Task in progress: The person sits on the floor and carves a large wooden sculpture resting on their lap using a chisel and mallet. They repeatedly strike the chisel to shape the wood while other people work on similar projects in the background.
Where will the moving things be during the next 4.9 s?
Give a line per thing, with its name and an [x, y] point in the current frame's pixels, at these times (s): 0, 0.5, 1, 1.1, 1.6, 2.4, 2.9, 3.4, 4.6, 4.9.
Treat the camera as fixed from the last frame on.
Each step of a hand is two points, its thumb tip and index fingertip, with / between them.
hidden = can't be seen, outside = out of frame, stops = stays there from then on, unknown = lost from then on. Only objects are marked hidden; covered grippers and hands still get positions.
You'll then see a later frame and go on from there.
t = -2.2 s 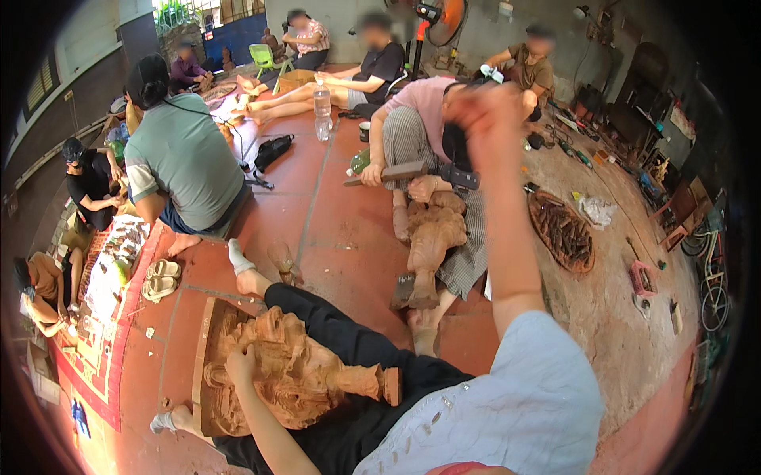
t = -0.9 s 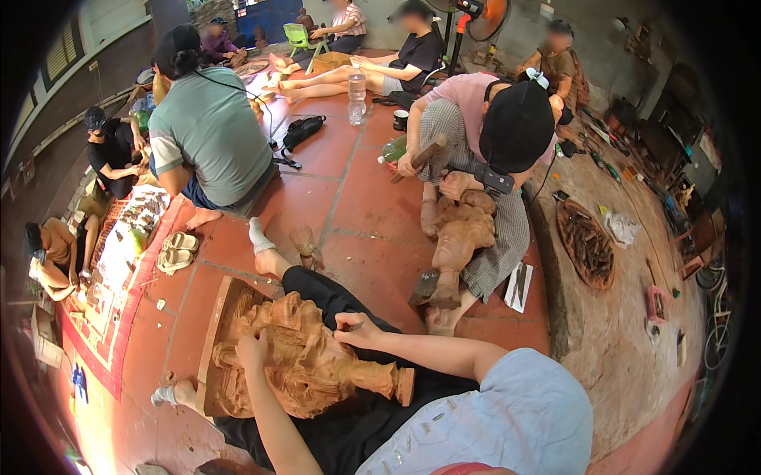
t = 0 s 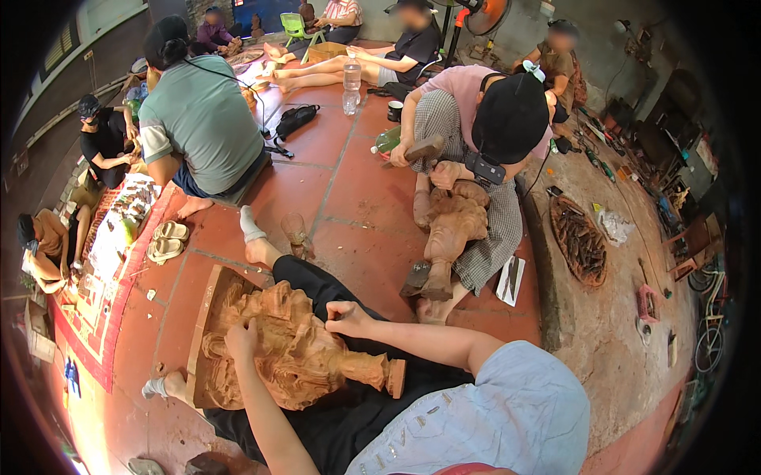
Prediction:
slim dark metal carving chisel: [337, 315] [330, 309] [330, 316] [338, 325] [327, 326] [327, 318] [335, 316] [342, 320] [320, 317] [322, 321]

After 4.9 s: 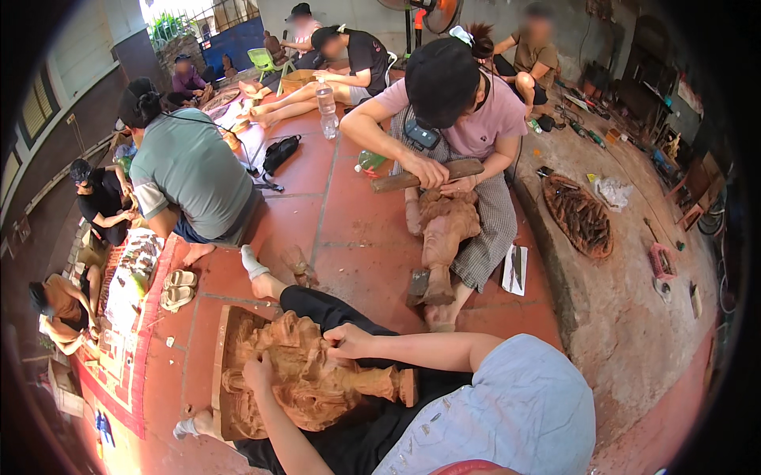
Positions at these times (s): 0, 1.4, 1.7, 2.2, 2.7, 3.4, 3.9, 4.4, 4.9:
slim dark metal carving chisel: [332, 343] [328, 337] [323, 339] [330, 340] [334, 335] [346, 335] [347, 321] [343, 326] [358, 328]
right hand: [329, 348]/[338, 342] [324, 342]/[332, 339] [320, 343]/[329, 339] [325, 345]/[334, 341] [327, 344]/[339, 339] [336, 341]/[346, 337] [333, 333]/[344, 330] [335, 331]/[346, 330] [340, 333]/[351, 332]

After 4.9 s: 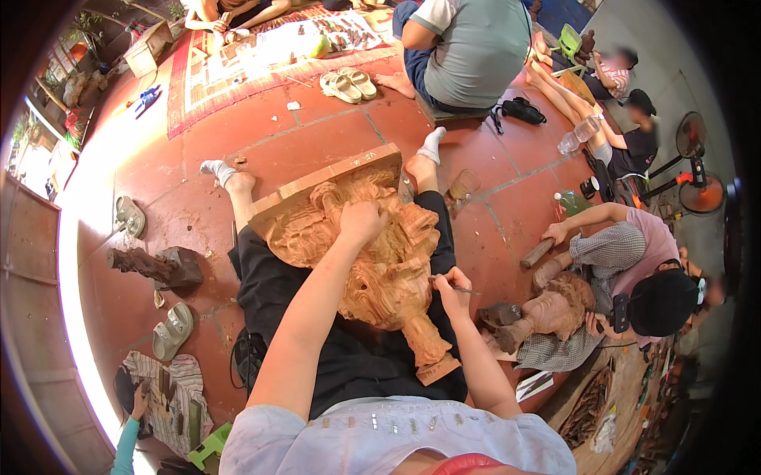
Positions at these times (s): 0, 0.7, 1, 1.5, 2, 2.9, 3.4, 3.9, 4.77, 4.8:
slim dark metal carving chisel: [454, 286] [451, 269] [454, 271] [452, 272] [453, 279] [452, 273] [452, 271] [451, 275] [466, 279] [453, 273]
right hand: [439, 272]/[446, 283] [444, 262]/[448, 272] [445, 261]/[451, 270] [446, 263]/[450, 272] [444, 266]/[447, 274] [444, 262]/[447, 269] [444, 260]/[446, 267] [442, 263]/[446, 272] stops

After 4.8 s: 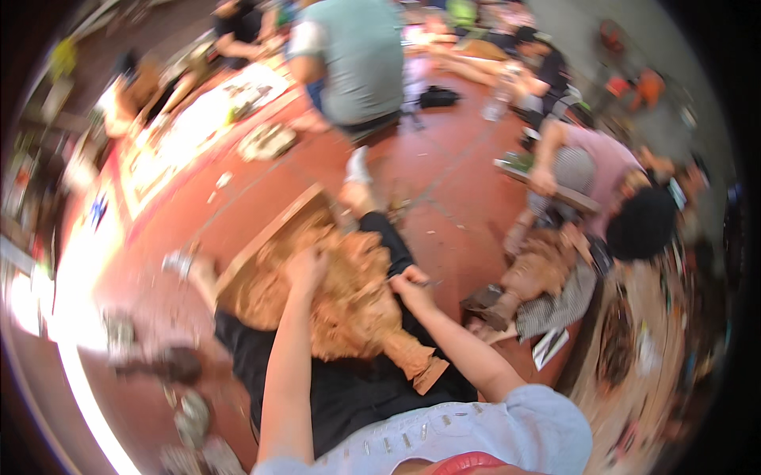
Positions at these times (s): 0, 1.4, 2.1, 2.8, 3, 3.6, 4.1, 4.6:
slim dark metal carving chisel: [411, 281] [402, 290] [415, 285] [422, 301] [416, 279] [421, 295] [421, 284] [336, 258]
left hand: [327, 252]/[320, 254] [317, 253]/[310, 255] [321, 253]/[315, 256] [323, 251]/[315, 253] [324, 251]/[315, 253] [322, 252]/[316, 255] [326, 252]/[319, 256] [327, 235]/[344, 247]
right hand: [397, 280]/[402, 286] [387, 286]/[395, 291] [391, 282]/[398, 287] [395, 290]/[404, 296] [392, 279]/[401, 284] [394, 286]/[402, 292] [397, 283]/[406, 291] [379, 249]/[377, 245]

